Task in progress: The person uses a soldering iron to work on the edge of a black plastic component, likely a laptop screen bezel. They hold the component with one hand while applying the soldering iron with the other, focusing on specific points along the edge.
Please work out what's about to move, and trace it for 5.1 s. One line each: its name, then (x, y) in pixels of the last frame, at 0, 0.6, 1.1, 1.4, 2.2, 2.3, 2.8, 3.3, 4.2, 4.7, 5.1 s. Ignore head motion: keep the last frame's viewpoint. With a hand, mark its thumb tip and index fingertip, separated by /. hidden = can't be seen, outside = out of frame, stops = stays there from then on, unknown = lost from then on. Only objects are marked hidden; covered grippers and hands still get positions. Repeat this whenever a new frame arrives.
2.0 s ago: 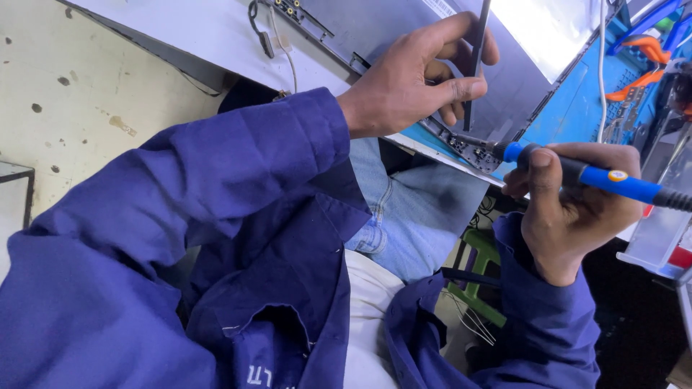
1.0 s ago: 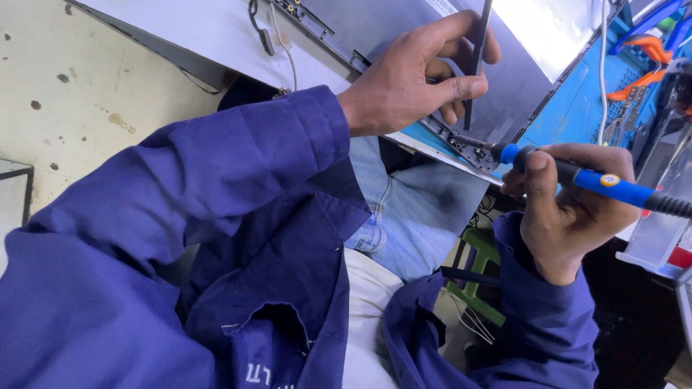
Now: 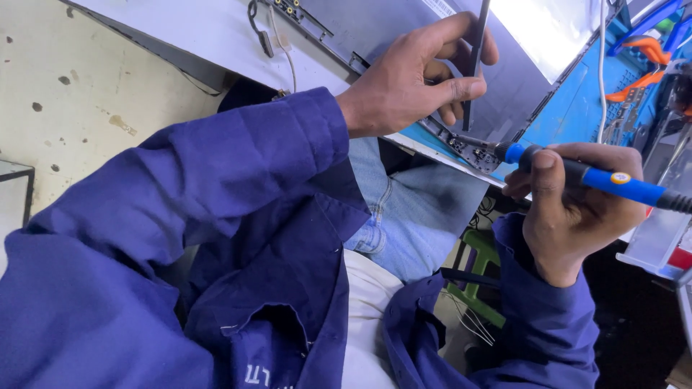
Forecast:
blue soldering iron: (582, 174) (581, 173) (618, 181) (637, 156) (578, 150) (581, 149) stops
L-shaped black plastic strip: (478, 45) (479, 48) (481, 43) (486, 32) (483, 18) (483, 18) (485, 19) (484, 20) (487, 21) (488, 25) (485, 27)
left hand: (489, 86)/(492, 64) (488, 87)/(493, 64) (491, 85)/(494, 64) (500, 84)/(497, 61) (498, 78)/(498, 51) (498, 79)/(497, 52) (497, 80)/(501, 53) stops
right hand: (546, 154)/(560, 157) (543, 153)/(557, 153) (581, 161)/(592, 160) (611, 147)/(615, 145) (548, 149)/(551, 141) (552, 149)/(554, 139) stops

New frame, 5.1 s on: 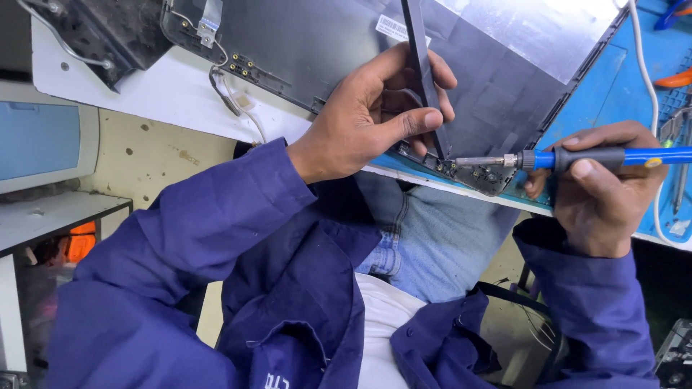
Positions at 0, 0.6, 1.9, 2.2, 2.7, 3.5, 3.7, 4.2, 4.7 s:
blue soldering iron: (608, 158) (609, 155) (621, 154) (625, 148) (615, 144) stops
L-shaped black plastic strip: (419, 59) (418, 60) (421, 65) (421, 68) (413, 76) (414, 85) (414, 83) (416, 90) (416, 90)
left hand: (445, 115)/(446, 87) (443, 118)/(445, 89) (442, 120)/(445, 86) (442, 123)/(447, 91) (439, 128)/(445, 101) (438, 136)/(441, 109) (440, 138)/(443, 110) (442, 143)/(447, 116) (441, 144)/(447, 117)
right hand: (566, 162)/(572, 147) (568, 159)/(570, 147) (583, 157)/(578, 146) (591, 149)/(585, 141) (594, 145)/(573, 128) (599, 140)/(572, 131) (601, 138)/(569, 131) (594, 138)/(567, 132) (595, 137)/(566, 131)

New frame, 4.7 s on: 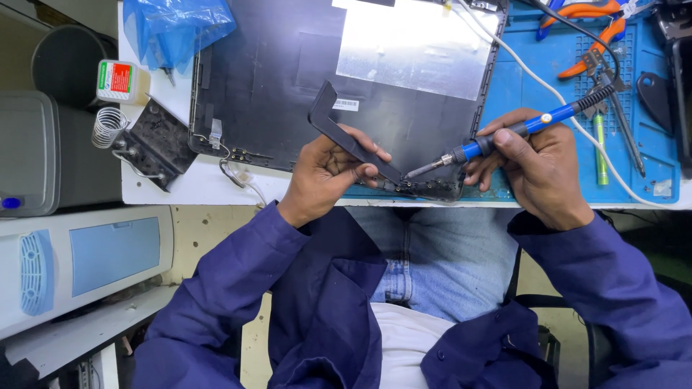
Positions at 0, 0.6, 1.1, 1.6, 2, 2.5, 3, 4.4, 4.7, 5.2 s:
blue soldering iron: (516, 131) (514, 132) (514, 133) (513, 132) (512, 134) (511, 137) (512, 136) (511, 142) stops
L-shaped black plastic strip: (344, 138) (345, 141) (347, 141) (349, 141) (349, 141) (351, 142) (351, 142) (359, 147) stops
left hand: (377, 170)/(372, 150) (378, 170)/(373, 152) (380, 172)/(373, 153) (380, 171)/(375, 153) (381, 172)/(375, 153) (381, 172)/(376, 153) (381, 172)/(377, 152) (385, 175)/(386, 155) stops
right hand: (496, 133)/(482, 134) (496, 134)/(480, 137) (494, 135)/(479, 138) (493, 135)/(478, 138) (491, 137)/(478, 140) (489, 142)/(477, 140) (489, 141)/(478, 139) (482, 149)/(479, 142) stops

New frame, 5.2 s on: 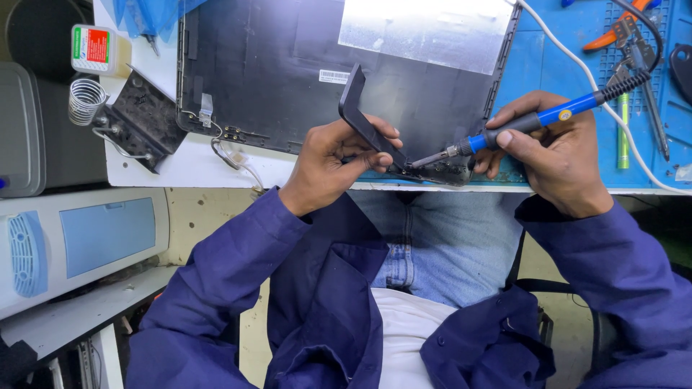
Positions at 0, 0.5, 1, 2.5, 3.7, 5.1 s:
L-shaped black plastic strip: (363, 126) (360, 122) (341, 106) (347, 109) (341, 112) (341, 111)
left hand: (389, 158)/(393, 136) (388, 156)/(390, 132) (379, 143)/(376, 118) stops
right hand: (496, 133)/(493, 124) (495, 133)/(494, 125) (503, 125)/(500, 120) (502, 121)/(497, 121) (497, 134)/(500, 128) (500, 134)/(503, 129)

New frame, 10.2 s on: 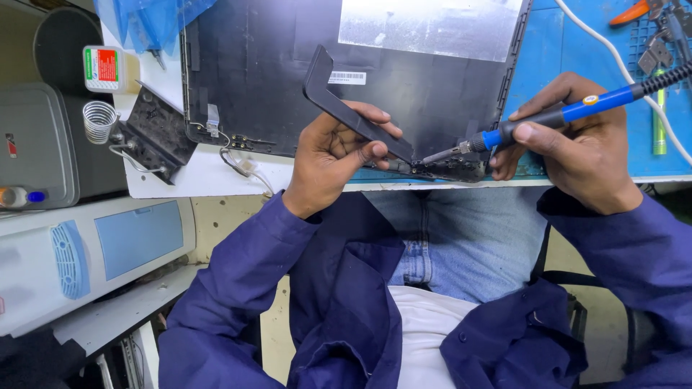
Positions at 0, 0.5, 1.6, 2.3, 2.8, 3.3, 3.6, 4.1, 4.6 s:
right hand: (516, 129)/(520, 116) (521, 127)/(522, 117) (525, 115)/(533, 111) (519, 112)/(529, 107) (514, 120)/(516, 113) (518, 122)/(521, 114) stops

